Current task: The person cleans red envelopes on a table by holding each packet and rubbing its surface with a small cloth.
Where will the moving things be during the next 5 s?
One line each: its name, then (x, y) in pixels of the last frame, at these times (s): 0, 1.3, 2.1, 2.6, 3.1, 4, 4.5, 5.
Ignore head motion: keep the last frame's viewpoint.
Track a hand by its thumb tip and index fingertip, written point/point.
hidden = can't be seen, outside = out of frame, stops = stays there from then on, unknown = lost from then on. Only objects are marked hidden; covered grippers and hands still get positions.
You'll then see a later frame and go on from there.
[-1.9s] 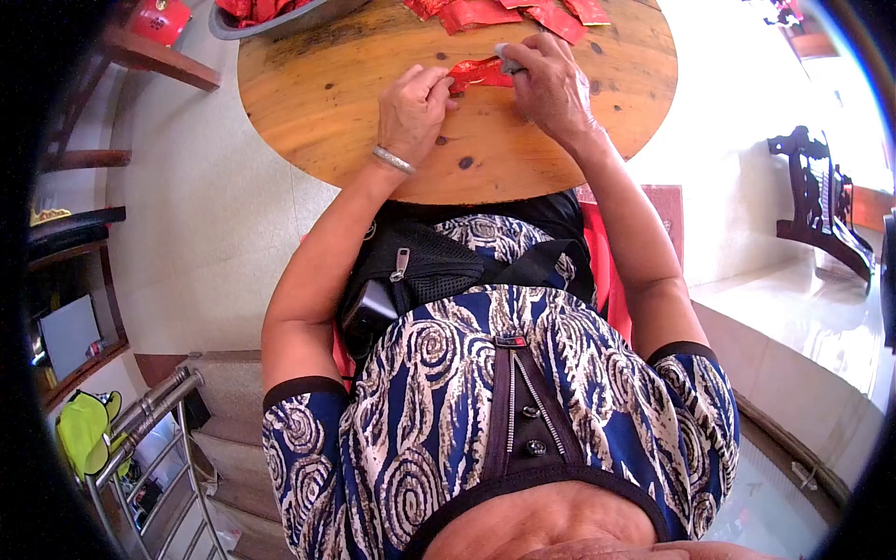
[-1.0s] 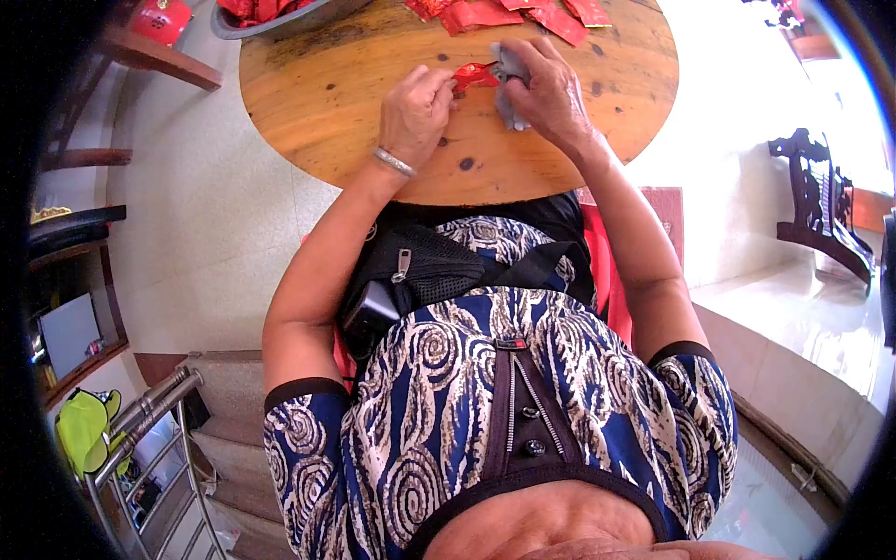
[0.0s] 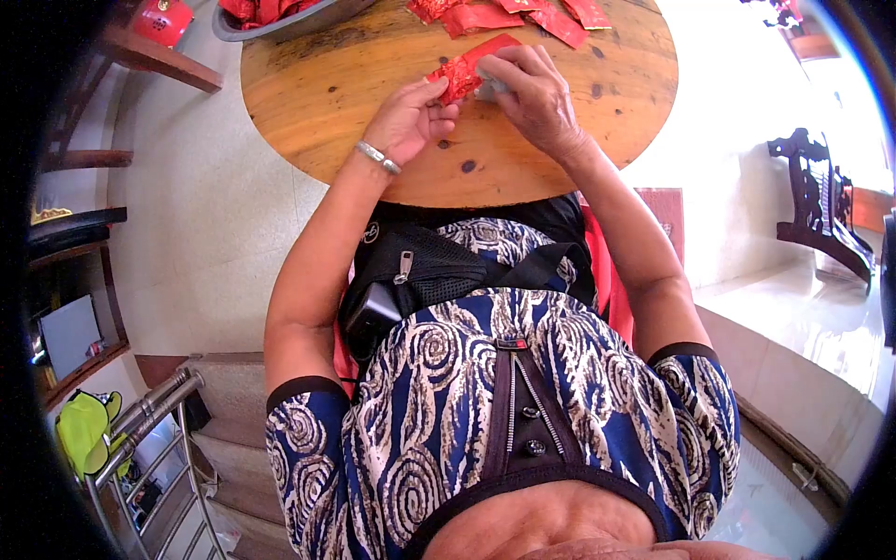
small grey cloth: (490, 88) (461, 84) (515, 49) (463, 81) (471, 67) (464, 82) (513, 66) (439, 83)
red envelope packet: (472, 69) (464, 88) (472, 86) (457, 95) (462, 92) (461, 89) (471, 84) (473, 81)
left hand: (439, 77)/(455, 80) (450, 91)/(454, 98) (453, 94)/(452, 106) (446, 93)/(452, 101) (451, 93)/(453, 99) (449, 93)/(453, 98) (448, 90)/(450, 101) (441, 91)/(452, 99)
right hand: (498, 83)/(485, 65) (475, 93)/(462, 77) (512, 56)/(516, 37) (482, 99)/(457, 69) (483, 90)/(467, 73) (478, 94)/(461, 74) (515, 70)/(509, 54) (459, 99)/(434, 81)

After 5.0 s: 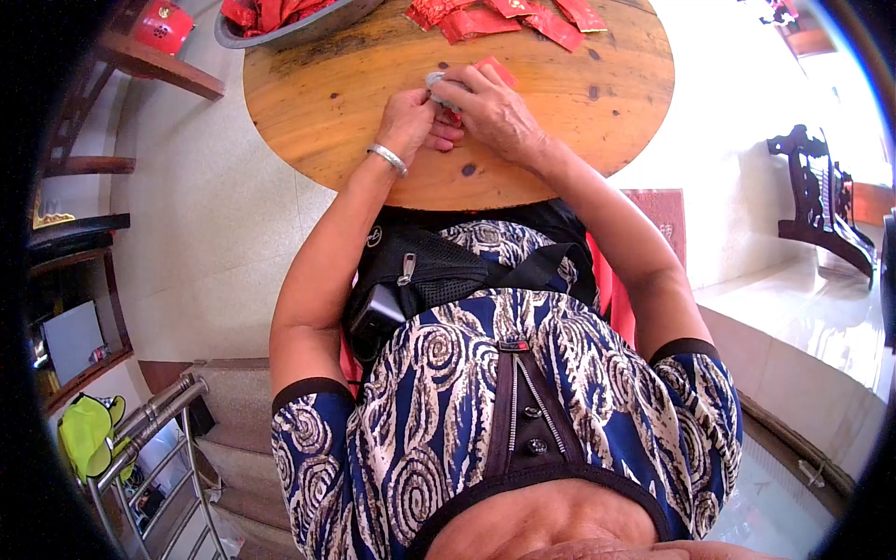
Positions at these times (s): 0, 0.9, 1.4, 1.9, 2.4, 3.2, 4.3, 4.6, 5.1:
small grey cloth: (440, 88) (500, 67) (447, 95) (468, 79) (511, 70) (446, 90) (513, 69) (515, 74) (518, 85)
red envelope packet: (473, 85) (470, 89) (474, 84) (463, 93) (470, 86) (468, 89) (448, 64) (464, 78) (411, 10)
left hand: (442, 96)/(453, 104) (446, 97)/(453, 105) (443, 94)/(454, 100) (444, 96)/(453, 103) (444, 96)/(451, 105) (443, 96)/(454, 100) (415, 79)/(428, 80) (423, 78)/(436, 91) (417, 74)/(426, 82)
right hand: (460, 104)/(434, 86) (506, 76)/(491, 58) (463, 108)/(441, 88) (480, 88)/(465, 73) (519, 68)/(511, 48) (462, 95)/(443, 79) (521, 80)/(519, 51) (507, 80)/(496, 61) (432, 6)/(435, 3)

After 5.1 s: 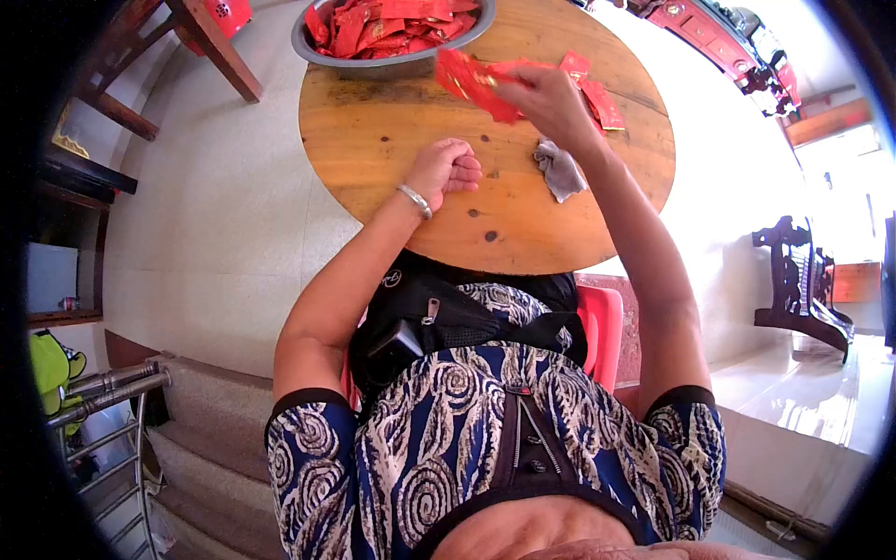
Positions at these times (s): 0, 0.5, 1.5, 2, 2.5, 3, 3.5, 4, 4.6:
small grey cloth: (559, 169) (559, 169) (559, 169) (554, 168) (549, 166) (539, 155) (508, 161) (518, 160) (502, 165)
red envelope packet: (493, 86) (493, 86) (459, 114) (448, 143) (476, 160) (489, 166) (482, 178) stops
left hand: (465, 142)/(470, 152) (474, 155)/(472, 157) (436, 131)/(440, 132) (423, 131)/(407, 122) (461, 154)/(448, 125) (476, 167)/(478, 142) (480, 175)/(467, 158) (479, 172)/(481, 168) (482, 172)/(484, 166)
right hand: (499, 87)/(499, 84) (510, 37)/(509, 41) (461, 113)/(454, 88) (461, 134)/(448, 128) (533, 151)/(527, 131) (542, 163)/(537, 140) (513, 165)/(506, 149) (526, 167)/(515, 151) (508, 164)/(497, 151)

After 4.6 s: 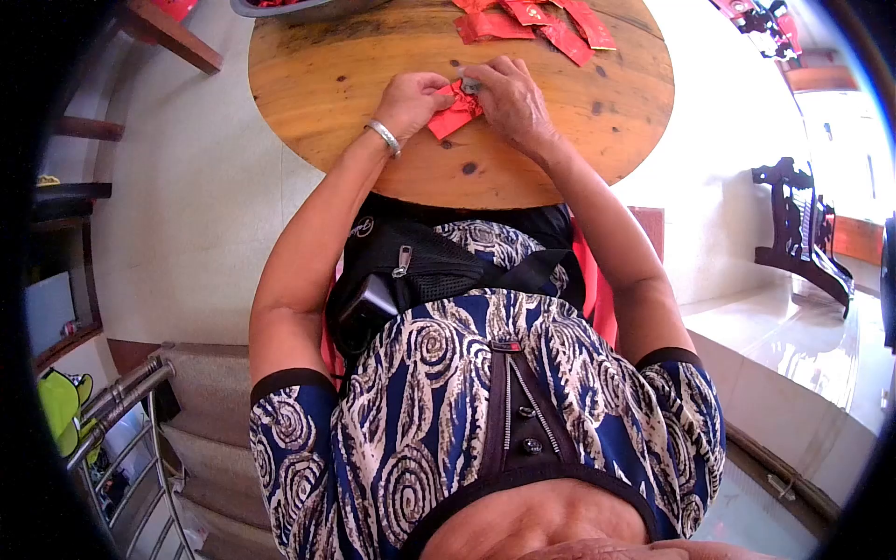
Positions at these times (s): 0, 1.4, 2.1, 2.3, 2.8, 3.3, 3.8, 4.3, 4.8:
small grey cloth: (470, 85) (489, 88) (494, 79) (452, 95) (487, 82) (456, 91) (481, 78) (506, 90) (459, 102)
right hand: (482, 87)/(469, 73) (497, 92)/(491, 78) (499, 90)/(492, 72) (466, 105)/(450, 94) (496, 82)/(487, 72) (474, 94)/(462, 78) (492, 81)/(480, 68) (515, 91)/(504, 79) (474, 109)/(457, 98)

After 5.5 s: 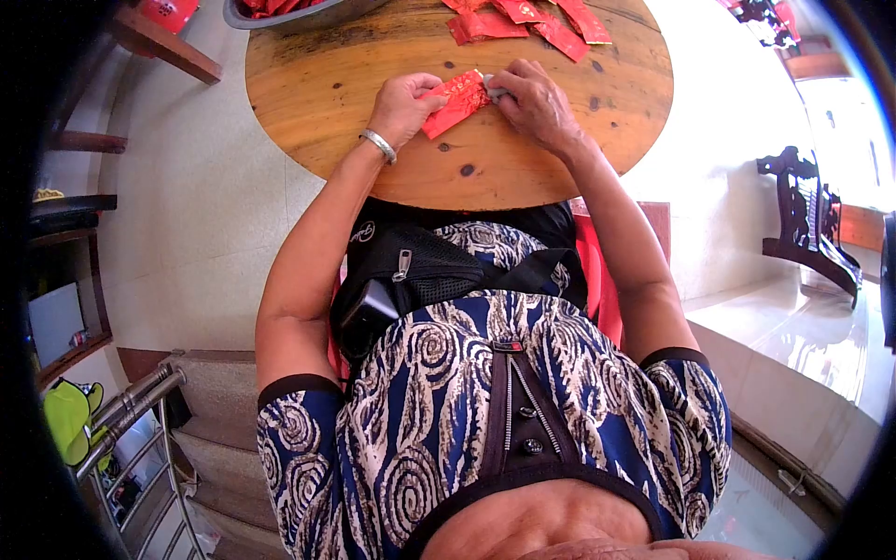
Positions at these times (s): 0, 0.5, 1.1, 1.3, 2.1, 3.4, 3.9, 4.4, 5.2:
small grey cloth: (494, 87) (527, 100) (564, 112) (564, 112) (521, 89) (481, 82) (526, 58) (474, 81) (451, 92)
red envelope packet: (455, 102) (463, 76) (484, 68) (486, 68) (461, 77) (468, 98) (482, 91) (470, 100) (478, 95)
left hand: (445, 97)/(445, 89) (443, 81)/(447, 69) (435, 66)/(435, 59) (456, 73)/(459, 87) (440, 87)/(443, 98) (455, 99)/(455, 112) (454, 97)/(453, 112) (453, 98)/(454, 110) (448, 102)/(457, 108)
right hand: (503, 94)/(494, 84) (523, 79)/(524, 57) (492, 87)/(488, 64) (497, 92)/(484, 67) (527, 99)/(520, 72) (486, 88)/(480, 78) (530, 70)/(525, 51) (488, 86)/(471, 73) (465, 103)/(448, 87)

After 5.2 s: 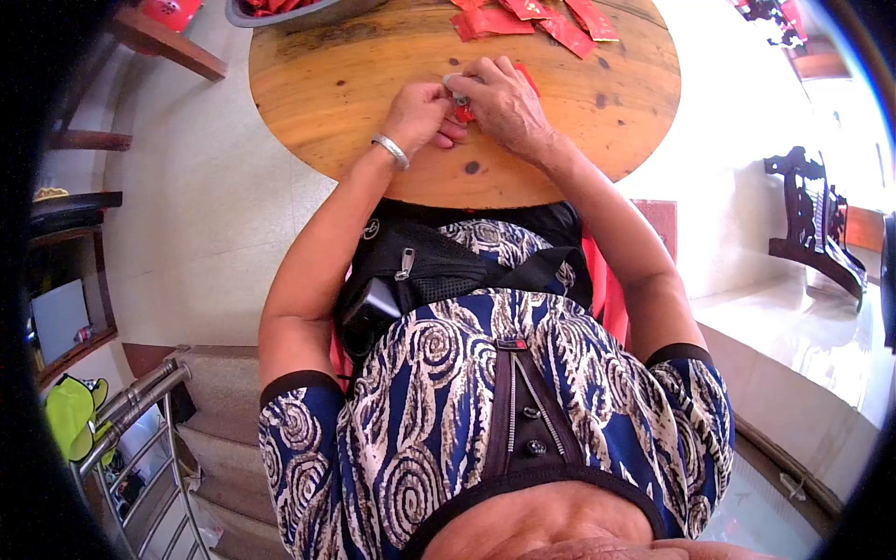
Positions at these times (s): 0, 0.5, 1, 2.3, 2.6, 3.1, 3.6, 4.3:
small grey cloth: (455, 90) (470, 113) (497, 118) (495, 91) (489, 93) (528, 77) (474, 94) (520, 71)
right hand: (469, 100)/(452, 84) (485, 111)/(463, 101) (498, 118)/(486, 115) (500, 98)/(492, 91) (494, 102)/(487, 93) (531, 83)/(527, 76) (480, 100)/(473, 85) (525, 78)/(521, 66)

